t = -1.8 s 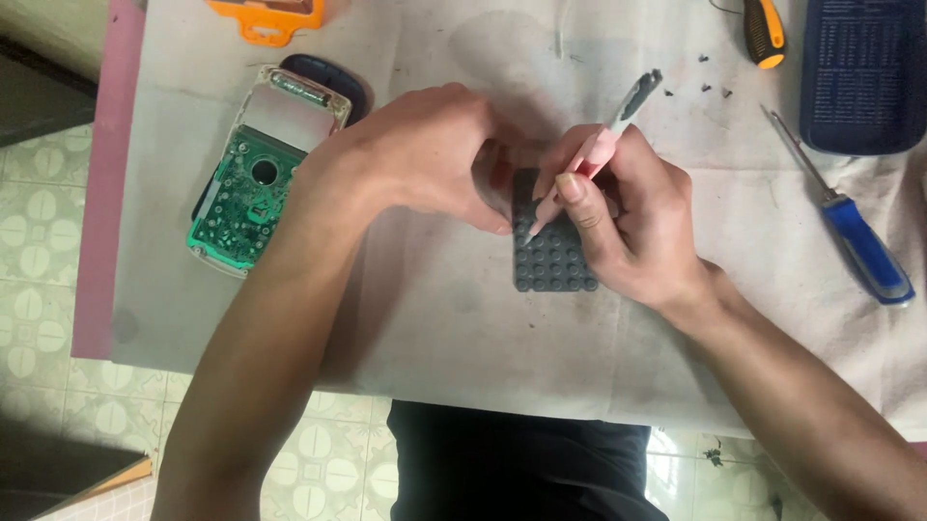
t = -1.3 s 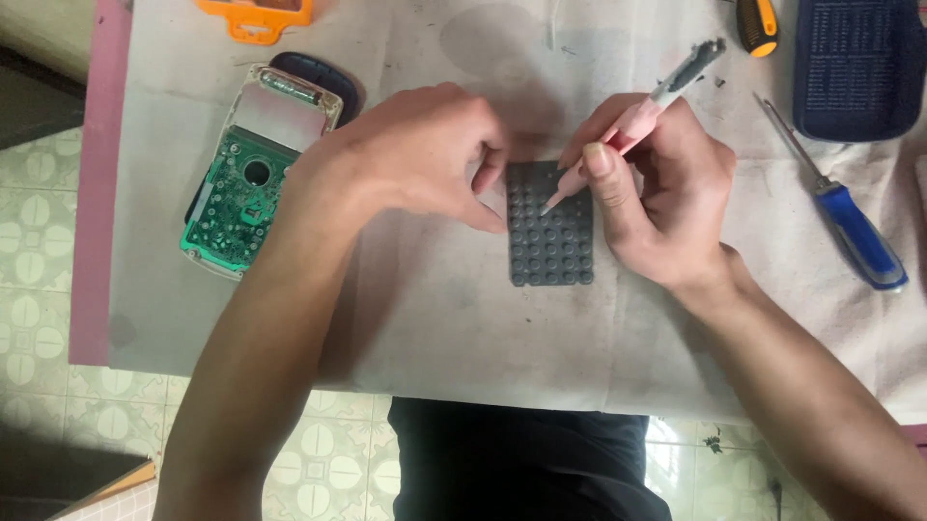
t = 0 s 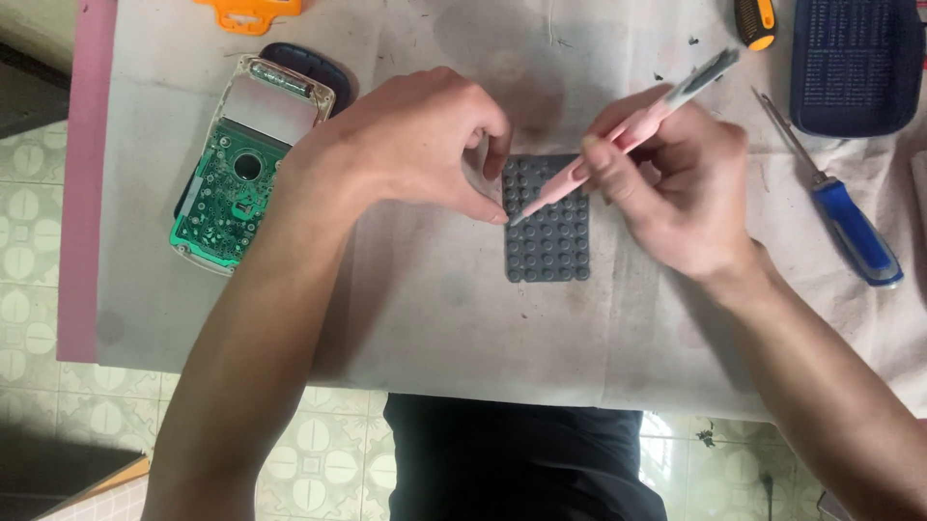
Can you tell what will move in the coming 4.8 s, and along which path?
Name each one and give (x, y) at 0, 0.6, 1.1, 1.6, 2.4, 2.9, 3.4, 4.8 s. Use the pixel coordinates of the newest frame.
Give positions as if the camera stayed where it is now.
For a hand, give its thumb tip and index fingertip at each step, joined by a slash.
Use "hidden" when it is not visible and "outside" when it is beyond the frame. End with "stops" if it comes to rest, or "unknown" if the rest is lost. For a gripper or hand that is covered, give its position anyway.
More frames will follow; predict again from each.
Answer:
pink and grey mechanical pencil: (620, 140) (620, 161) (614, 172) (609, 192) (606, 200) (605, 202) (604, 202) (613, 200)
right hand: (586, 147)/(590, 154) (583, 169)/(600, 179) (576, 178)/(598, 193) (570, 200)/(595, 211) (567, 204)/(600, 214) (566, 205)/(595, 219) (564, 206)/(599, 218) (571, 204)/(610, 224)

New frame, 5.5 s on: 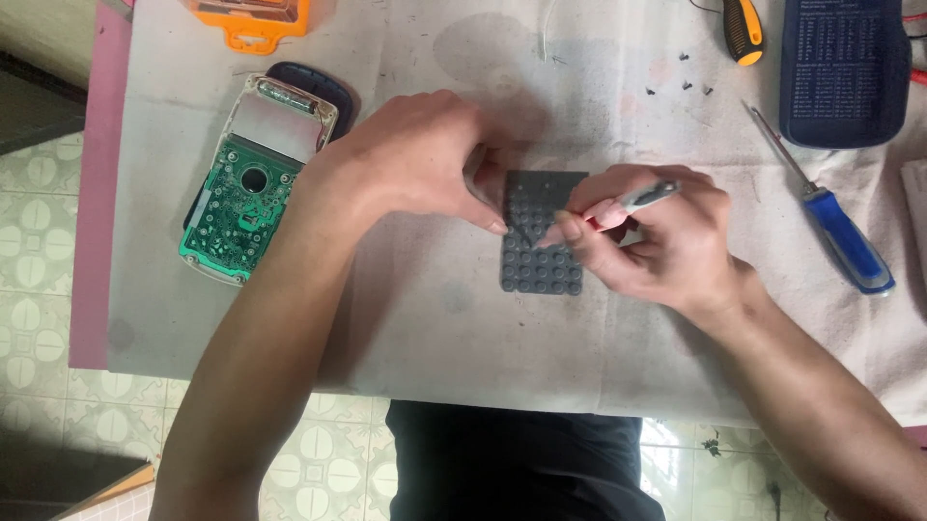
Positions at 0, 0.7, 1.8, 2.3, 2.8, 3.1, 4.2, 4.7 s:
pink and grey mechanical pencil: (604, 216) (603, 212) (659, 176) (613, 204) (606, 204) stops
left hand: (496, 223)/(472, 188) (495, 224)/(482, 194) (497, 189)/(480, 180) (503, 220)/(488, 193) (515, 215)/(472, 185) (497, 206)/(474, 186) stops
right hand: (561, 212)/(601, 226) (564, 224)/(599, 230) (626, 174)/(653, 201) (571, 199)/(610, 215) (565, 203)/(590, 214) (567, 207)/(610, 212) (560, 208)/(593, 220) (560, 204)/(581, 221)

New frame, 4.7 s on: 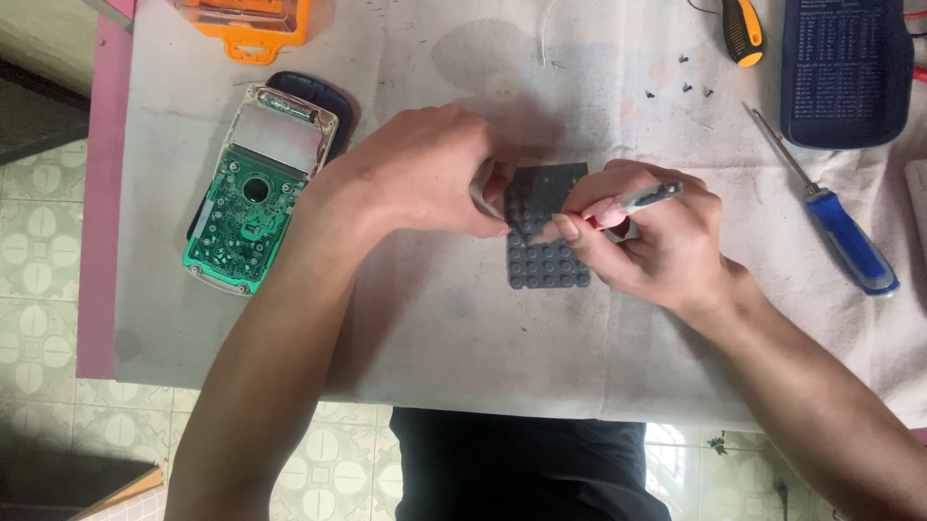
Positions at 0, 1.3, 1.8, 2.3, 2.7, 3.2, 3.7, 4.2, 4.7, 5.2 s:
pink and grey mechanical pencil: (603, 214) (636, 176) (635, 167) (630, 189) (647, 176) (624, 188) (637, 184) (624, 189) stops
left hand: (502, 213)/(478, 198) (486, 211)/(472, 205) (486, 218)/(477, 211) (494, 222)/(481, 208) (500, 216)/(486, 202) (494, 214)/(486, 206) (502, 210)/(496, 198) (502, 207)/(494, 196) (504, 212)/(493, 195) (501, 221)/(494, 205)
right hand: (560, 211)/(581, 227) (596, 179)/(600, 193) (602, 168)/(613, 192) (591, 192)/(613, 213) (606, 173)/(622, 195) (586, 193)/(609, 211) (600, 188)/(636, 209) (584, 189)/(610, 207) (585, 188)/(607, 211) (587, 189)/(612, 215)

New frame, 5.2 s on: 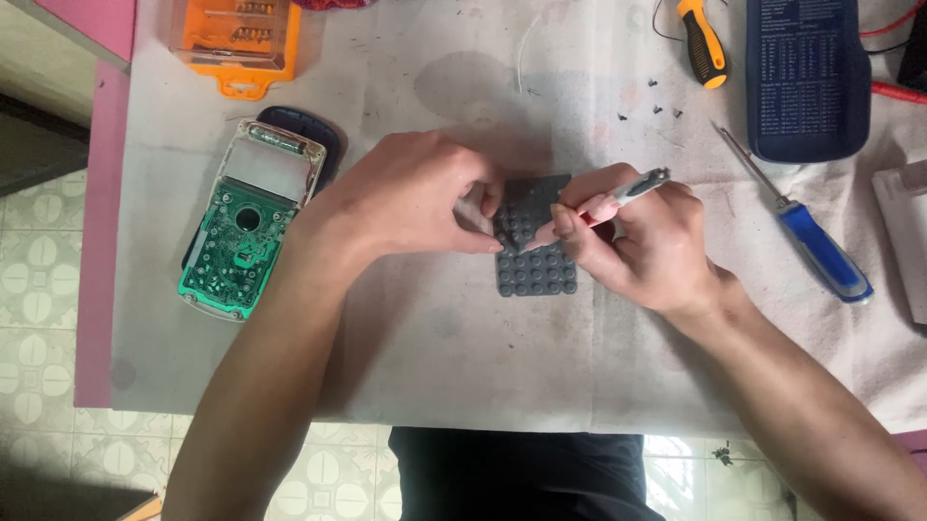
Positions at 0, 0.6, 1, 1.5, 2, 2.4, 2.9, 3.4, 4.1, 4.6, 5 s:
pink and grey mechanical pencil: (594, 211) (594, 213) (598, 209) (589, 215) (604, 196) (601, 193) (599, 205) (604, 205) (622, 191) (619, 192) (612, 196)
left hand: (485, 242)/(478, 227) (480, 244)/(471, 231) (490, 247)/(471, 232) (495, 250)/(471, 229) (489, 248)/(472, 230) (491, 248)/(472, 232) (504, 251)/(468, 228) (496, 246)/(472, 225) stops
right hand: (562, 211)/(588, 235) (565, 210)/(590, 231) (550, 204)/(572, 216) (546, 208)/(577, 221) (565, 191)/(572, 200) (567, 195)/(582, 203) (564, 201)/(580, 215) (555, 199)/(576, 211) (588, 187)/(592, 201) (586, 189)/(593, 198) (581, 193)/(590, 205)

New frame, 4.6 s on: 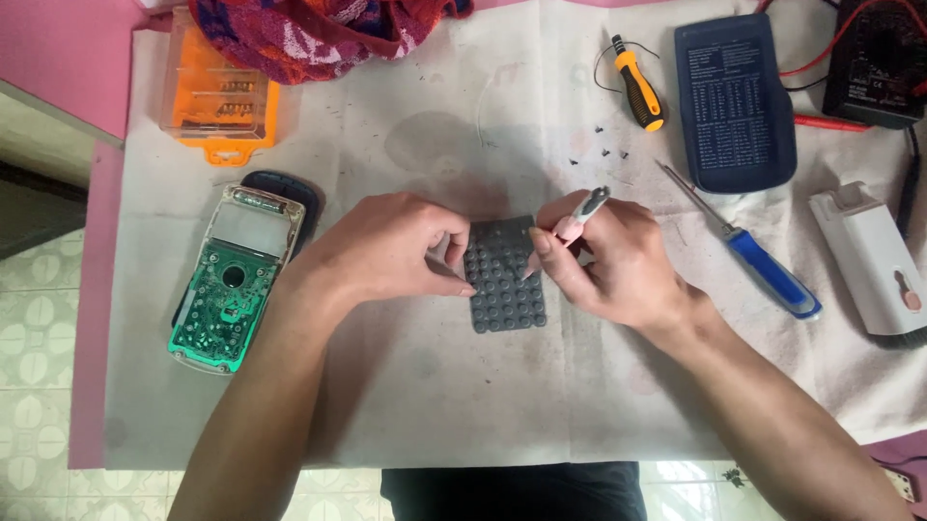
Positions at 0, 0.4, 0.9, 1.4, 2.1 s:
right hand: (536, 232)/(545, 239) (532, 236)/(542, 246) (528, 236)/(549, 250) (540, 223)/(558, 239) (541, 223)/(563, 240)

